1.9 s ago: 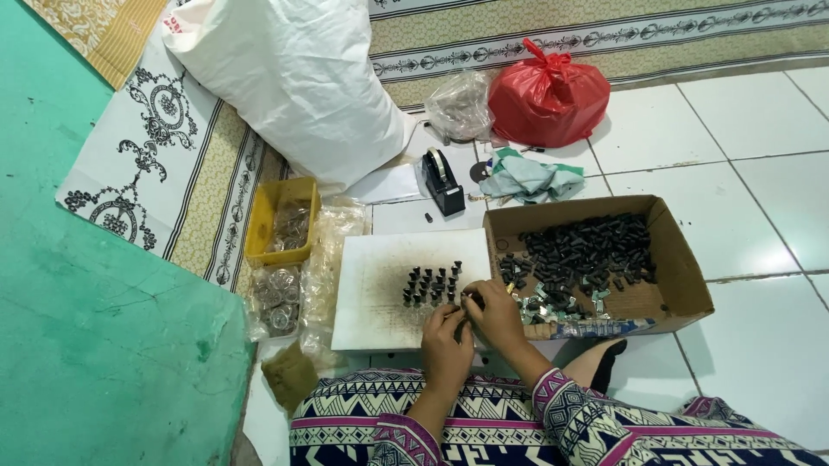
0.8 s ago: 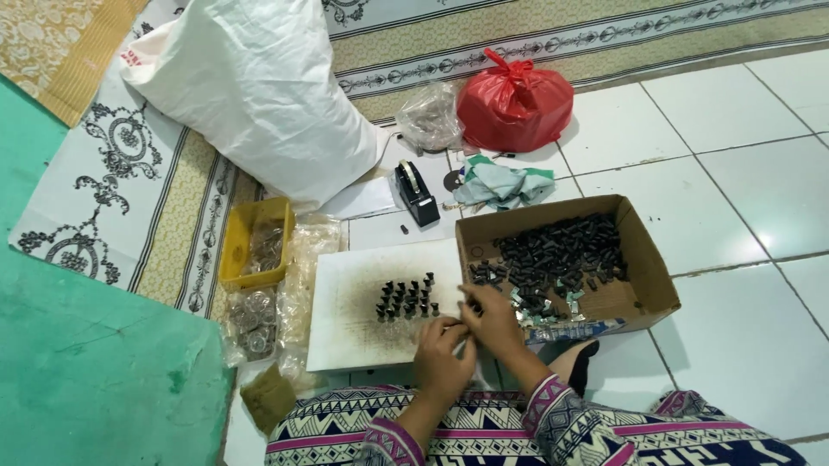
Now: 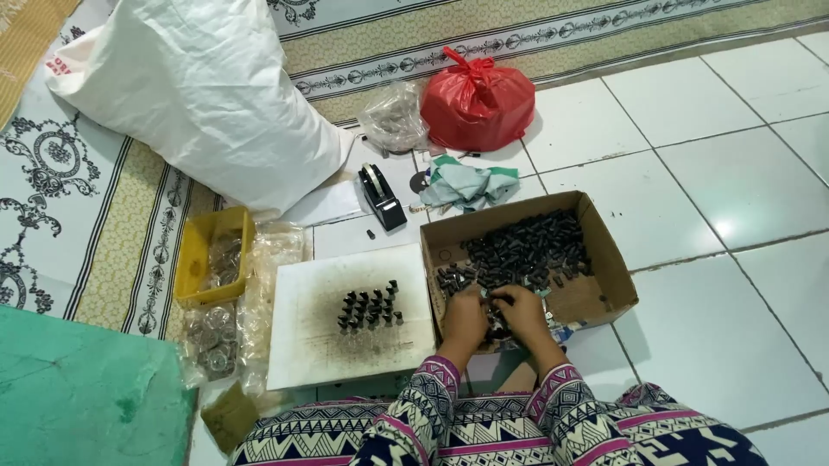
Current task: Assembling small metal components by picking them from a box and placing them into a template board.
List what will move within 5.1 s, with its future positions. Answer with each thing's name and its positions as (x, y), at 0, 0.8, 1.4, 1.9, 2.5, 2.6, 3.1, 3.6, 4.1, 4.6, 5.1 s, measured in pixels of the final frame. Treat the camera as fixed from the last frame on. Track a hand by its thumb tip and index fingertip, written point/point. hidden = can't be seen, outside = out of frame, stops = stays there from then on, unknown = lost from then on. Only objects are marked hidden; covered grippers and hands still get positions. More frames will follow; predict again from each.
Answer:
small black component: (494, 299) (458, 317) (426, 366) (421, 365) (415, 351) (412, 347) (409, 310) (405, 309) stops
left hand: (483, 304)/(479, 302) (450, 315)/(444, 312) (427, 372)/(428, 362) (420, 371)/(421, 361) (413, 360)/(417, 349) (411, 356)/(414, 344) (393, 345)/(392, 307) (394, 338)/(389, 309) (448, 325)/(454, 294) (491, 323)/(492, 309) (485, 318)/(486, 309)
right hand: (497, 303)/(492, 294) (459, 322)/(463, 315) (440, 356)/(438, 354) (430, 366)/(428, 363) (425, 358)/(420, 348) (420, 355)/(417, 345) (415, 315)/(414, 306) (412, 313)/(410, 305) (469, 288)/(463, 273) (512, 313)/(505, 301) (509, 320)/(504, 305)

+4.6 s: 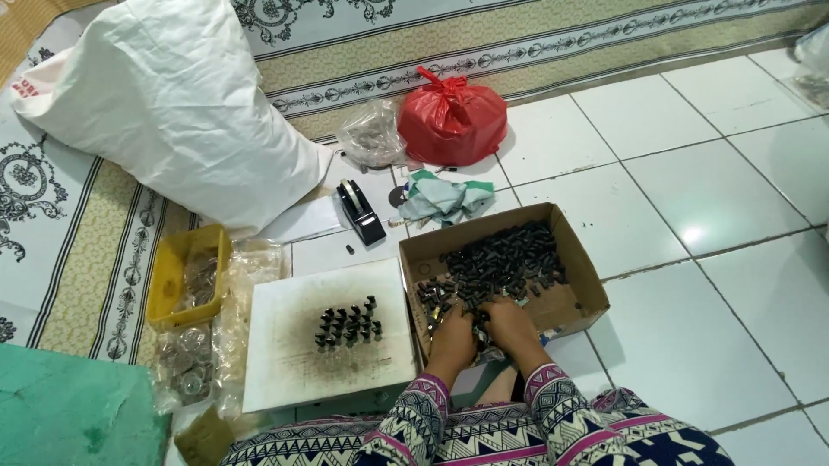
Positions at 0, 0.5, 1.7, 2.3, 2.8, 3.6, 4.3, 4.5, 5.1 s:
small black component: hidden (483, 316) (415, 368) (420, 377) (422, 377) (402, 356) (391, 321) (383, 319) (381, 313)
left hand: (468, 334)/(469, 320) (463, 329)/(464, 319) (415, 381)/(414, 369) (417, 387)/(419, 377) (420, 389)/(420, 378) (402, 368)/(400, 351) (400, 366)/(395, 343) (399, 368)/(396, 348) (417, 361)/(416, 344)
right hand: (489, 323)/(483, 311) (487, 330)/(481, 315) (420, 370)/(416, 366) (422, 378)/(421, 378) (427, 378)/(426, 377) (411, 362)/(406, 348) (393, 325)/(390, 317) (388, 323)/(386, 314) (405, 313)/(395, 298)

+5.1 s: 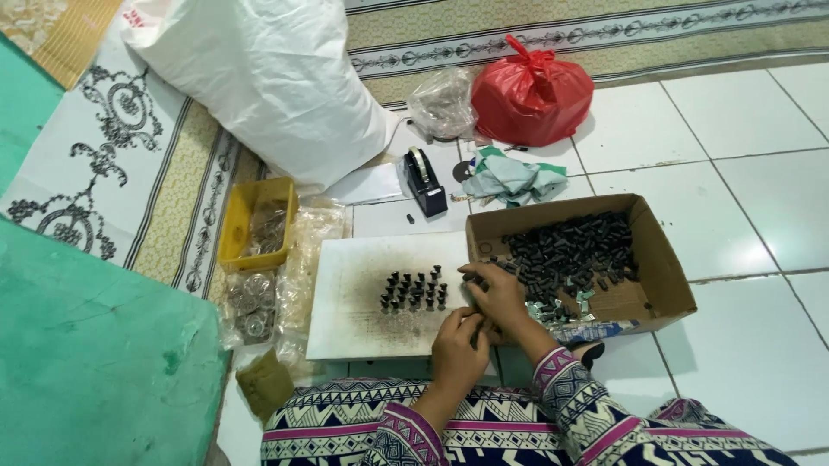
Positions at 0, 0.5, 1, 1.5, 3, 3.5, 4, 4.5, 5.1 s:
small black component: hidden hidden (548, 295) (512, 283) (480, 346) (481, 351) (478, 339) (465, 309) (455, 274)
left hand: (480, 334)/(481, 317) (528, 303)/(532, 293) (529, 306)/(527, 293) (516, 298)/(511, 288) (479, 358)/(480, 349) (478, 362)/(481, 354) (478, 351)/(479, 340) (467, 325)/(463, 304) (447, 290)/(453, 255)
right hand: (470, 287)/(463, 270) (571, 299)/(568, 289) (552, 303)/(554, 299) (519, 297)/(523, 274) (491, 348)/(486, 344) (488, 359)/(489, 353) (488, 344)/(483, 336) (476, 315)/(471, 307) (462, 279)/(459, 270)

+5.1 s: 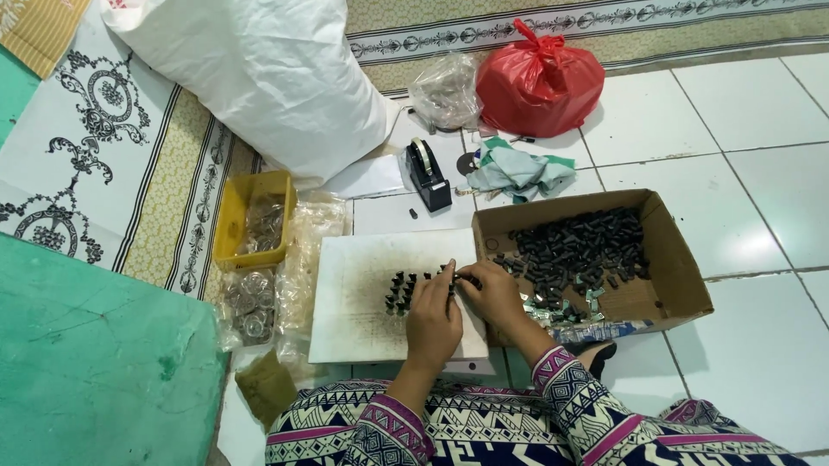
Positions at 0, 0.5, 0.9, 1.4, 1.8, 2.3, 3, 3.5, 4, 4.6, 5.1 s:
small black component: hidden hidden (568, 268) (560, 282) (542, 295) (488, 343) (482, 340) (488, 344) (486, 334) (477, 285) (474, 264)
left hand: (448, 297)/(454, 261) (460, 294)/(469, 266) (542, 300)/(553, 282) (538, 289)/(543, 285) (538, 306)/(538, 297) (488, 354)/(486, 346) (482, 349)/(484, 340) (483, 349)/(487, 344) (481, 342)/(487, 333) (455, 287)/(460, 272) (462, 282)/(472, 252)
right hand: (463, 283)/(460, 273) (470, 284)/(465, 270) (568, 280)/(566, 267) (560, 293)/(555, 284) (547, 298)/(544, 292) (498, 344)/(493, 339) (510, 334)/(505, 331) (497, 348)/(497, 346) (497, 341)/(495, 332) (481, 286)/(481, 276) (467, 268)/(469, 262)

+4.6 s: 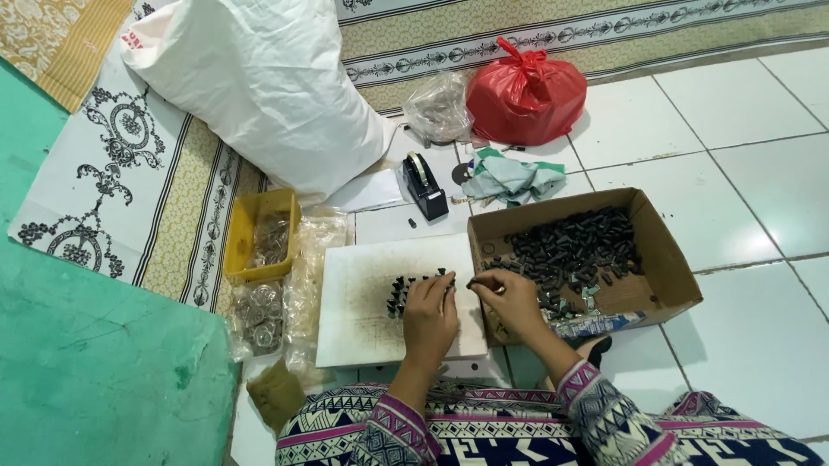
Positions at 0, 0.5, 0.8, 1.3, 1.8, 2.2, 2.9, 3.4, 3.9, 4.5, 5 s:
small black component: (471, 285) (468, 265) (468, 266) (457, 269) stops
small black component: hidden hidden hidden hidden hidden (540, 295) (535, 296) (491, 346) (484, 354) (492, 360) (497, 363)
left hand: (450, 287)/(454, 272) (456, 282)/(465, 253) (454, 285)/(465, 255) (511, 318)/(516, 294) (526, 299)/(531, 281) (525, 309)/(526, 287) (525, 325)/(531, 300) (499, 362)/(496, 349) (490, 369)/(488, 355) (494, 372)/(493, 360) (497, 374)/(499, 364)
right hand: (476, 286)/(476, 277) (462, 269)/(464, 264) (462, 272)/(461, 261) (488, 275)/(487, 257) (563, 296)/(561, 289) (556, 302)/(547, 290) (540, 300)/(545, 296) (506, 356)/(500, 342) (507, 357)/(505, 358) (506, 372)/(507, 367) (513, 375)/(510, 377)

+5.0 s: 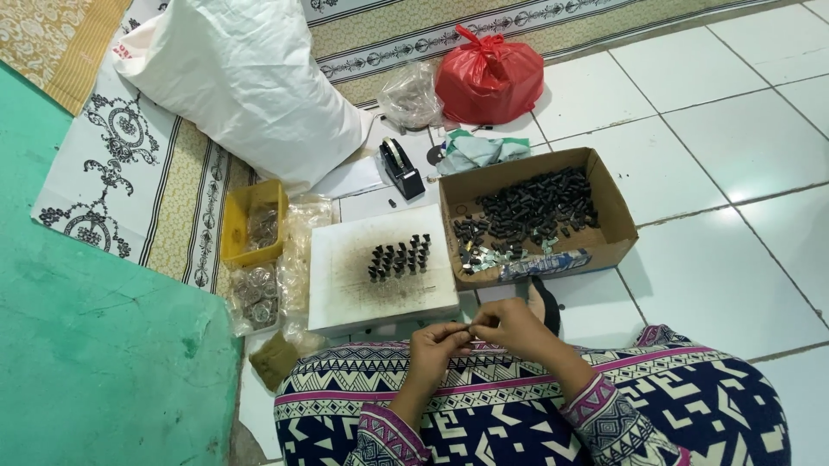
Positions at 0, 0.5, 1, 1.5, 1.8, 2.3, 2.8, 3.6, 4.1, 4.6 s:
small black component: (470, 329) (470, 329) (455, 312) (382, 285) (357, 287) (357, 289) (360, 282) stops
small black component: hidden hidden hidden hidden hidden hidden (507, 233) (518, 259) (475, 262) (444, 316)
left hand: (466, 335)/(468, 326) (468, 336)/(471, 326) (451, 319)/(453, 307) (364, 294)/(362, 284) (340, 288)/(340, 274) (336, 285)/(327, 268) (470, 269)/(473, 254) (513, 263)/(511, 259) (478, 279)/(469, 260) (446, 325)/(441, 319)
right hand: (476, 331)/(474, 334) (475, 332)/(473, 333) (462, 322)/(459, 315) (388, 287)/(388, 281) (363, 286)/(363, 283) (360, 289)/(365, 284) (508, 241)/(508, 232) (521, 267)/(523, 261) (485, 267)/(483, 258) (450, 322)/(446, 313)

